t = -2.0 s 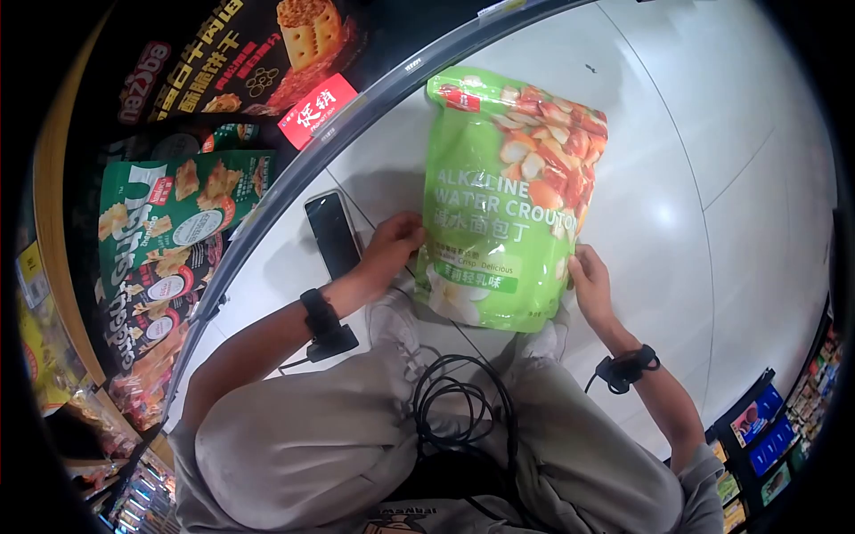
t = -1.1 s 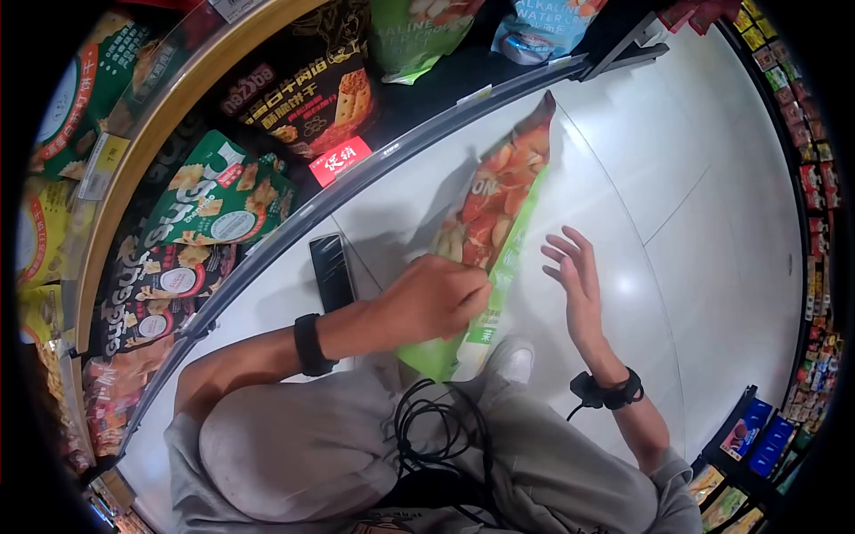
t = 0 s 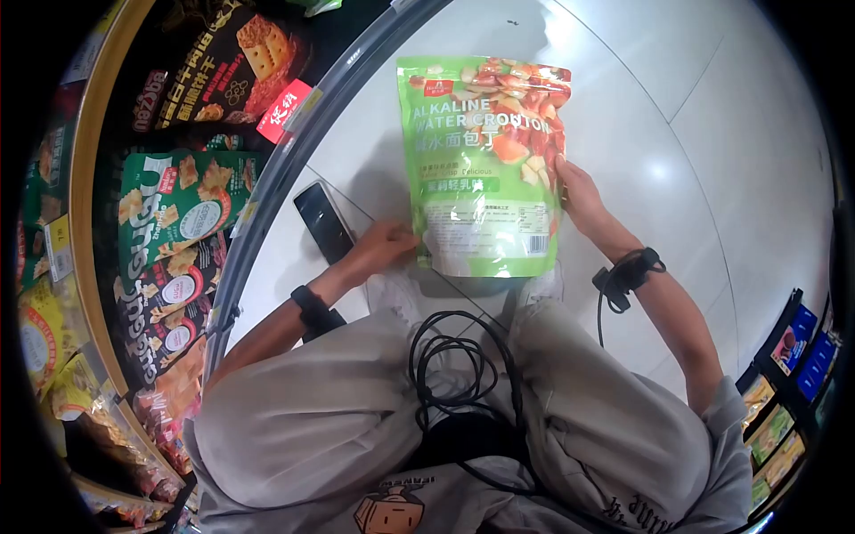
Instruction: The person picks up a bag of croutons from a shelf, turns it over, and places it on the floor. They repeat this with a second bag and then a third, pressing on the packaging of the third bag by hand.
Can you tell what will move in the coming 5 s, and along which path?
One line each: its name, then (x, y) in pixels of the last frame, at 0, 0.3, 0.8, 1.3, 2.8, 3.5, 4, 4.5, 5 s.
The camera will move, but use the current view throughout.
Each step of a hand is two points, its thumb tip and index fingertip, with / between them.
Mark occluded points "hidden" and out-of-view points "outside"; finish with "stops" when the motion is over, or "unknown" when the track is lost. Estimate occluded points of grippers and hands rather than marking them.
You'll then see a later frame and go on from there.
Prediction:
green crouton bag: (486, 167) (484, 168) (482, 171) (483, 173) (486, 167) (482, 163) (482, 150) (475, 86) (443, 106)
left hand: (417, 236)/(419, 231) (415, 234)/(418, 239) (363, 265)/(381, 236) (226, 463)/(250, 477) (345, 253)/(368, 247) (412, 213)/(417, 209) (404, 189)/(405, 188) (390, 180)/(399, 139) (405, 205)/(417, 169)
right hand: (558, 152)/(541, 160) (556, 206)/(550, 214) (555, 215)/(553, 222) (555, 214)/(553, 221) (555, 209)/(552, 219) (555, 175)/(531, 184) (556, 176)/(533, 179) (608, 112)/(574, 101) (582, 112)/(547, 115)

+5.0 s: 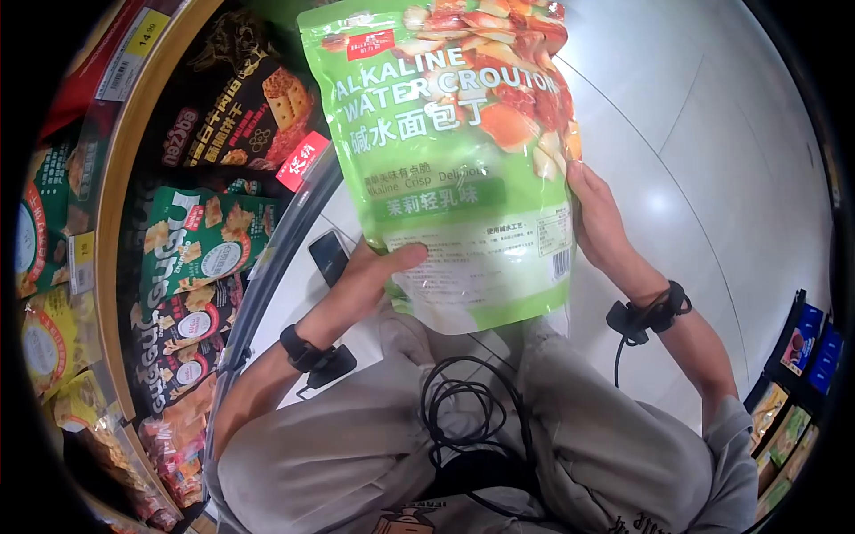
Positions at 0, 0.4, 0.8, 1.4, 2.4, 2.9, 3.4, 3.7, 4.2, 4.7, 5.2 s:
green crouton bag: (452, 160) (452, 159) (450, 169) (455, 175) (472, 173) (588, 124) (616, 127) (624, 151) (584, 230) (586, 224) (573, 224)
left hand: (421, 250)/(430, 218) (424, 244)/(432, 217) (419, 248)/(427, 222) (409, 250)/(421, 227) (416, 244)/(426, 219) (405, 244)/(414, 218) (400, 237)/(420, 228) (404, 246)/(422, 236) (438, 275)/(449, 250) (470, 320)/(480, 281) (544, 362)/(510, 342)
right hand: (574, 157)/(543, 163) (570, 158)/(543, 164) (566, 162)/(537, 167) (574, 165)/(542, 169) (581, 170)/(553, 175) (645, 162)/(620, 168) (609, 214)/(611, 217) (579, 237)/(588, 242) (541, 291)/(534, 263) (615, 182)/(612, 168) (595, 144)/(583, 127)

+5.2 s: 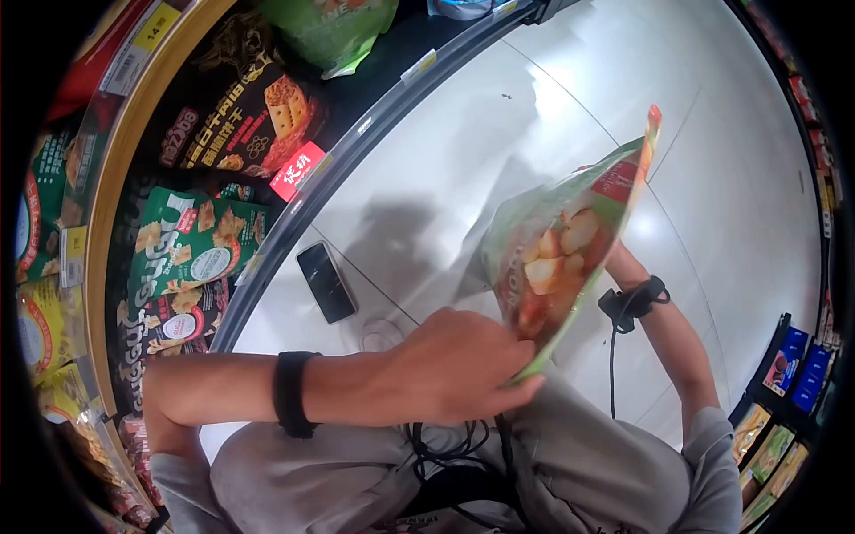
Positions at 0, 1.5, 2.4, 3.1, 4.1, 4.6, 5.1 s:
green crouton bag: (561, 254) (493, 247) (464, 248) (461, 241) stops
left hand: (527, 386)/(494, 366) (340, 267)/(323, 247) (333, 266)/(341, 266) (341, 254)/(337, 237) (340, 258)/(334, 225) (320, 252)/(337, 231) (333, 264)/(334, 225)
right hand: (587, 174)/(576, 157) (539, 245)/(536, 229) (563, 249)/(550, 236) (560, 251)/(551, 228) (569, 254)/(565, 224) (568, 245)/(554, 217) (572, 241)/(556, 217)

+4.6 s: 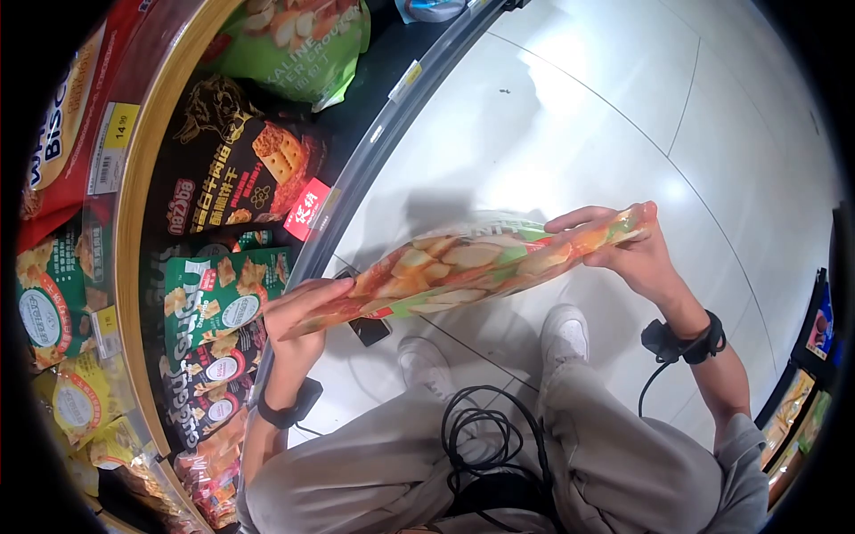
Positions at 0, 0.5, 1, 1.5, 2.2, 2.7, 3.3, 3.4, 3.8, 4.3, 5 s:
green crouton bag: (468, 264) (463, 267) (457, 274) (457, 272) (469, 268) (474, 263) (468, 257) (481, 246) (567, 177) (591, 165) (651, 125)
left hand: (333, 298)/(344, 276) (347, 307)/(341, 270) (342, 311)/(345, 283) (327, 308)/(335, 284) (324, 298)/(326, 283) (367, 303)/(356, 280) (356, 287)/(353, 270) (354, 279)/(353, 263) (317, 145)/(307, 75) (287, 80)/(274, 20) (278, 46)/(246, 22)
right hand: (579, 261)/(562, 230) (585, 253)/(566, 227) (585, 250)/(564, 231) (590, 246)/(568, 225) (587, 234)/(572, 217) (592, 229)/(576, 215) (587, 222)/(571, 208) (593, 210)/(578, 199) (677, 163)/(658, 156) (681, 145)/(663, 146) (744, 120)/(726, 114)

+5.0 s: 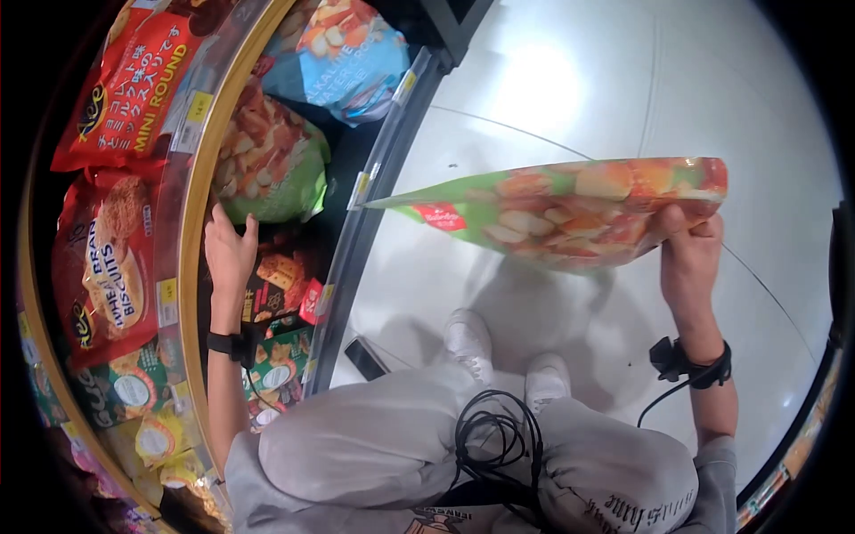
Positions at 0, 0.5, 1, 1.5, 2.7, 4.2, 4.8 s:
green crouton bag: (568, 214) (608, 41) (580, 39) (585, 46) (593, 41) stops
green crouton bag: (270, 160) (283, 146) (309, 193) (328, 228) (398, 298) (434, 220) (423, 220)
left hand: (248, 213)/(220, 198) (269, 154)/(251, 164) (290, 203)/(288, 196) (266, 244)/(258, 234) (381, 324)/(376, 313) (335, 265)/(333, 254) (295, 261)/(299, 259)
right hand: (663, 202)/(647, 191) outside/(671, 5) outside (679, 29)/(669, 31) (476, 313)/(436, 272) (490, 146)/(486, 135) (480, 138)/(477, 131)

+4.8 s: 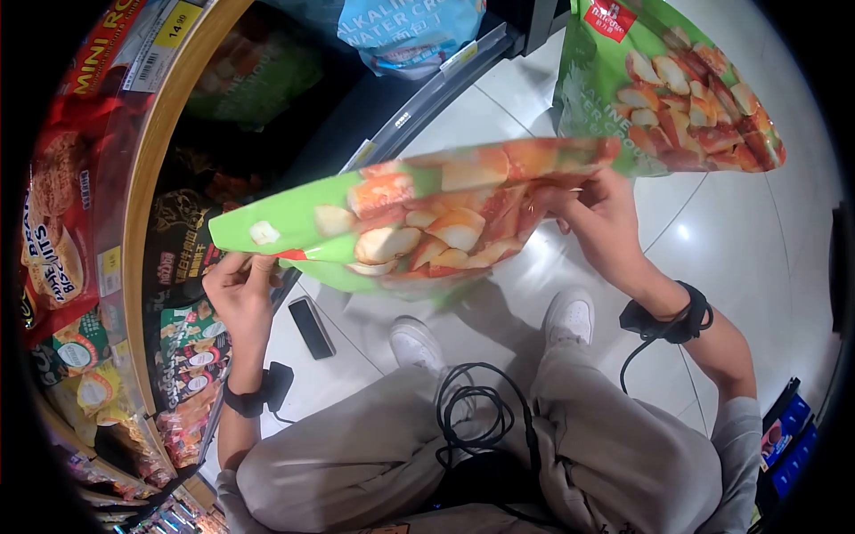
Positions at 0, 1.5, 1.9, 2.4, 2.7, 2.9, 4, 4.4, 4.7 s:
green crouton bag: (421, 220) (435, 233) (445, 236) (451, 242) (458, 248) (459, 249) (471, 248) stops
left hand: (268, 242)/(272, 237) (351, 222)/(340, 229) (397, 296)/(398, 294) (406, 309)/(412, 309) (426, 341)/(432, 331) (428, 343)/(432, 337) (424, 335)/(422, 333) (426, 320)/(410, 276) (438, 328)/(413, 269)
right hand: (538, 187)/(533, 171) (518, 213)/(508, 211) (520, 215)/(514, 220) (526, 268)/(520, 260) (521, 315)/(518, 309) (520, 311)/(518, 315) (538, 288)/(533, 289) (531, 235)/(522, 243) (525, 251)/(518, 258)

